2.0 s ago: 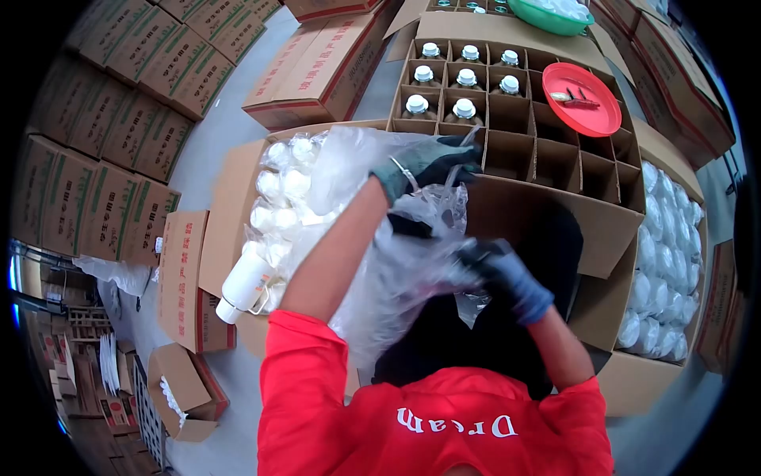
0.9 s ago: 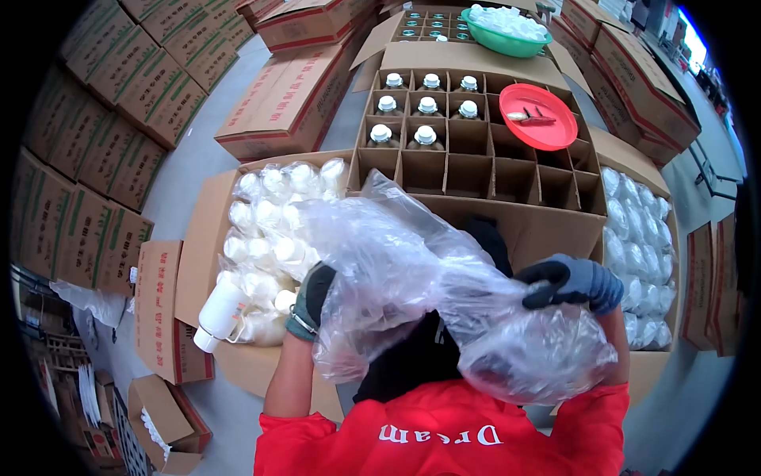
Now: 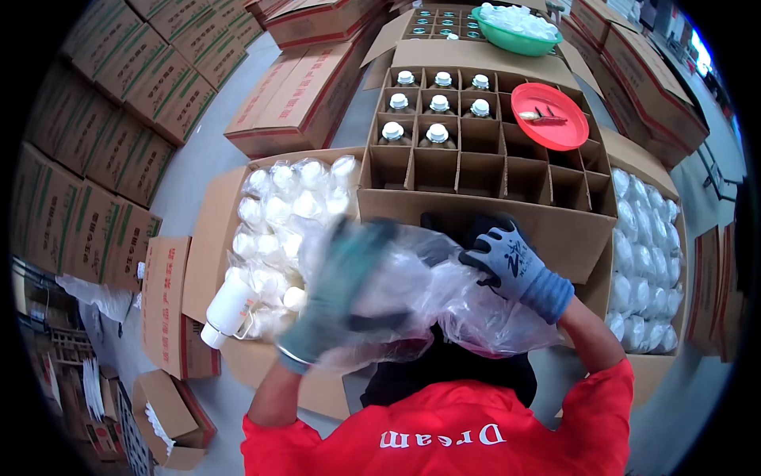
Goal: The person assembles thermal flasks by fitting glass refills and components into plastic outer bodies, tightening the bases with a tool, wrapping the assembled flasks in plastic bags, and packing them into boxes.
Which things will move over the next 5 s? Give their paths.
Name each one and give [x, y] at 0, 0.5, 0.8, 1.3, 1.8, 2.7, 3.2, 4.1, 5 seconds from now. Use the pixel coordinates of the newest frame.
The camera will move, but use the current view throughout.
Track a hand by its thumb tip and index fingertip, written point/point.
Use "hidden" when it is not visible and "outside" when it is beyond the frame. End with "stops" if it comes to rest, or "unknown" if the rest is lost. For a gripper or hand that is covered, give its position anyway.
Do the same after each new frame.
bunch of clear plastic bags: [428, 295] [461, 333] [433, 349] [483, 334] [452, 347] [456, 318] [458, 303] [445, 314] hidden
left hand: [398, 302]/[371, 232] [443, 308]/[435, 293] [418, 322]/[426, 297] [363, 306]/[362, 300] [449, 335]/[459, 304] [451, 326]/[465, 296] [395, 300]/[397, 271] [439, 254]/[435, 242] [330, 257]/[319, 244]
right hand: [481, 278]/[466, 259] [501, 323]/[490, 245] [484, 314]/[465, 297] [527, 288]/[516, 268] [516, 300]/[490, 259] [501, 312]/[482, 295] [539, 276]/[526, 258] [487, 248]/[488, 238] [458, 295]/[455, 279]

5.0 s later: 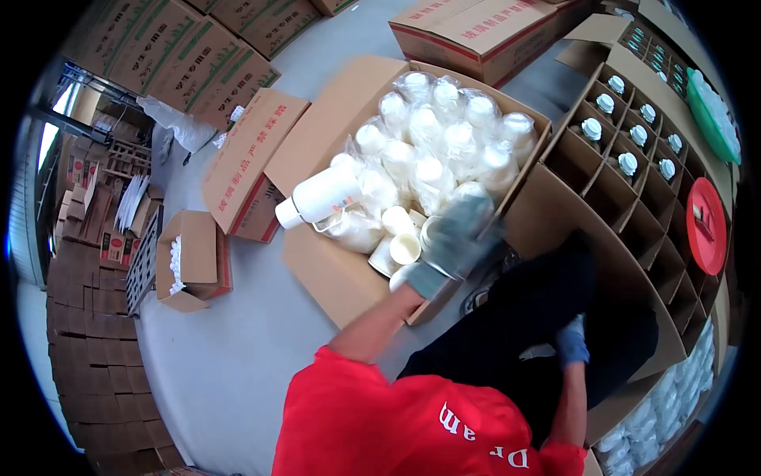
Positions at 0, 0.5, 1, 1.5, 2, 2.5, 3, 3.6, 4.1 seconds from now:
white plastic flask body with handle: [325, 194] [322, 197] [578, 358] [572, 388] [568, 389] [558, 377] [574, 374] [557, 378] [560, 366]
white flask cup lid: [288, 214] [290, 238] [512, 420] [539, 432] [538, 432] [521, 416] [530, 424] [511, 406] [501, 391]
round white flask base with black center: hidden hidden [620, 304] [593, 343] [600, 354] [598, 339] [608, 332] [600, 331] [599, 319]
left hand: [495, 223]/[490, 202] [330, 218]/[321, 204] [551, 309]/[566, 288] [588, 345]/[591, 328] [576, 313]/[583, 304] [576, 294]/[581, 283] [559, 303]/[572, 297] [591, 326]/[603, 313] [558, 309]/[571, 288]
right hand: [550, 319]/[556, 302] [589, 331]/[596, 316] [627, 383]/[646, 341] [606, 371]/[611, 357] [600, 392]/[604, 381] [587, 374]/[605, 350] [624, 362]/[636, 345] [588, 363]/[604, 347] [631, 351]/[639, 330]

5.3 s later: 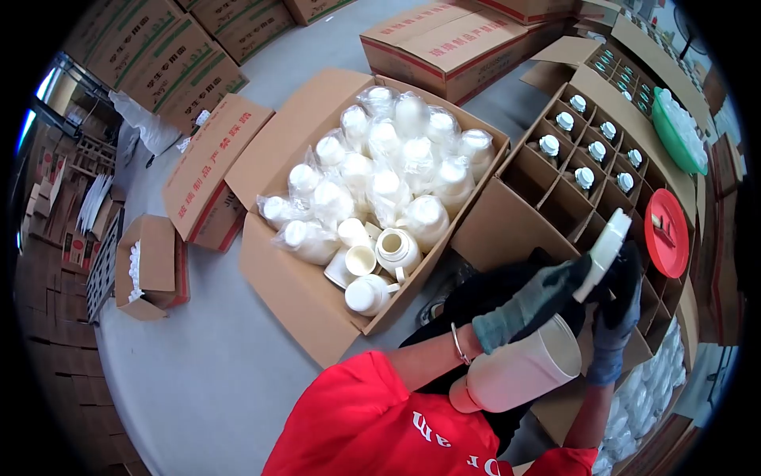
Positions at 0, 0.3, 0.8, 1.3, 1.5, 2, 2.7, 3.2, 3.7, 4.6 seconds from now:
white plastic flask body with handle: [520, 370] [520, 370] [520, 370] [524, 368] [524, 370] [525, 361] [525, 361] [531, 371] [555, 367] [555, 367]
white flask cup lid: [463, 396] [463, 396] [463, 396] [465, 402] [468, 404] [476, 404] [492, 413] [504, 419] [512, 423] [529, 429]
round white flask base with black center: [602, 255] [583, 239] [605, 271] [636, 261] [622, 251] stops
silver glass refill with white stopper: [583, 180] [583, 180] [583, 180] [583, 180] [583, 180] [583, 180] [583, 180] [583, 180] [580, 177] [567, 238]
left hand: [584, 280]/[591, 263] [582, 277]/[579, 238] [586, 331]/[620, 269] [533, 379]/[570, 354] [543, 384]/[569, 367] [413, 226]/[416, 221] [592, 253]/[575, 178] [540, 352]/[561, 344] [568, 252]/[574, 228] [553, 188]/[569, 197]
right hand: [601, 285]/[630, 250] [585, 278]/[616, 237] [596, 299]/[607, 270] [631, 265]/[653, 255] [617, 256]/[638, 246] [595, 320]/[595, 304] [609, 264]/[626, 233] [619, 202]/[626, 198] [576, 174]/[580, 159] [600, 373]/[631, 343]

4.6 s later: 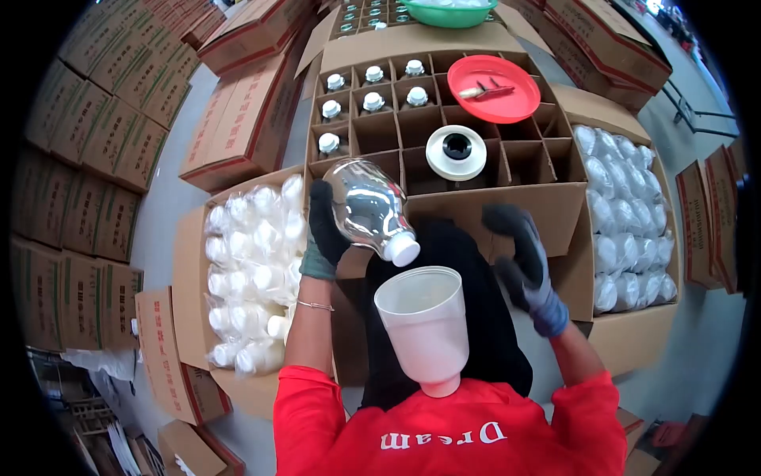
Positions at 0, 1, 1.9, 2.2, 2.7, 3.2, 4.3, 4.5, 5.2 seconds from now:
white plastic flask body with handle: [426, 330] [388, 378] [365, 358] [363, 356] [358, 351] [355, 347] hidden hidden [343, 302]
white flask cup lid: [440, 386] [460, 401] [426, 361] [460, 371] [437, 382] [437, 382] [430, 316] [421, 298] [382, 280]
silver glass refill with white stopper: [369, 207] hidden hidden hidden [400, 323] [394, 313] hidden hidden hidden
left hand: [315, 192]/[341, 180] [356, 385]/[340, 352] unknown
right hand: [480, 282]/[484, 229] [459, 364]/[447, 339] [456, 379]/[413, 370] [477, 391]/[467, 346] [386, 357]/[392, 286] [370, 340]/[378, 278] [438, 308]/[442, 289] [426, 323]/[433, 307] [379, 288]/[360, 259]

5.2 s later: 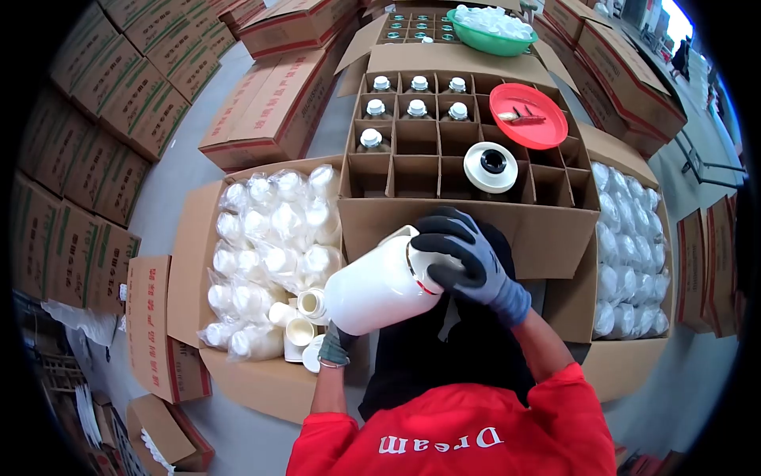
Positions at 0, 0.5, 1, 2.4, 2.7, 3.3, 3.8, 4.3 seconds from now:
white plastic flask body with handle: [380, 288] [381, 282] [437, 299] [470, 333] [473, 343] [486, 358] [493, 367] [520, 348]
white flask cup lid: [442, 264] [464, 286] [467, 356] hidden hidden hidden [435, 379] hidden
round white flask base with black center: [491, 167] [491, 167] [491, 167] [465, 303] [471, 324] [510, 356] [529, 368] [557, 355]
left hand: [369, 325]/[365, 300] [347, 298]/[350, 278] [434, 276]/[430, 262] [459, 332]/[489, 294] [460, 350]/[496, 314] [465, 309]/[466, 286] [460, 347]/[465, 337] [490, 331]/[501, 313]
right hand: [434, 273]/[421, 243] [482, 291]/[480, 263] [490, 331]/[485, 298] [482, 261]/[468, 253] [480, 293]/[473, 275] [518, 336]/[506, 310] [531, 380]/[539, 345] [552, 335]/[551, 298]

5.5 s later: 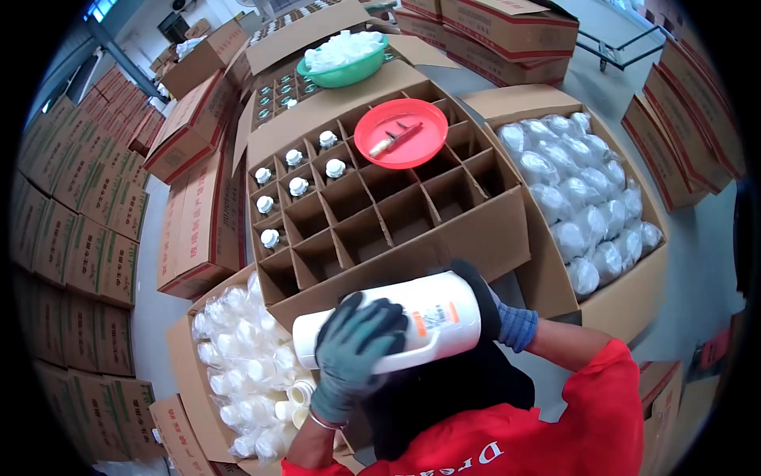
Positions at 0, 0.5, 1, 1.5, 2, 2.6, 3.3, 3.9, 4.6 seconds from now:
white plastic flask body with handle: [414, 321] [340, 292] [335, 296] [351, 329] [343, 343] [348, 339] [360, 340] [431, 383] [441, 410]
white flask cup lid: [309, 340] hidden hidden hidden hidden hidden hidden [366, 327] [405, 362]
round white flask base with black center: [471, 307] [373, 272] [360, 283] [381, 309] [369, 321] [402, 314] [408, 320] [458, 409] hidden
red-handled pronged tool: [402, 134] [402, 134] [402, 134] [413, 157] [401, 319] [421, 290] [413, 306] [439, 185] [443, 195]
left hand: [387, 344]/[392, 325] [293, 311]/[303, 304] [305, 322]/[311, 313] [306, 334]/[311, 330] [321, 328]/[325, 324] [321, 356]/[321, 348] [292, 328]/[303, 320] [397, 390]/[416, 378] [401, 339]/[375, 272]
right hand: [451, 269]/[426, 277] [358, 198]/[356, 189] [356, 298]/[305, 282] [417, 167]/[406, 157] [410, 313]/[372, 315] [409, 296]/[403, 309] [421, 320]/[398, 301] [463, 202]/[465, 183] [535, 157]/[515, 151]

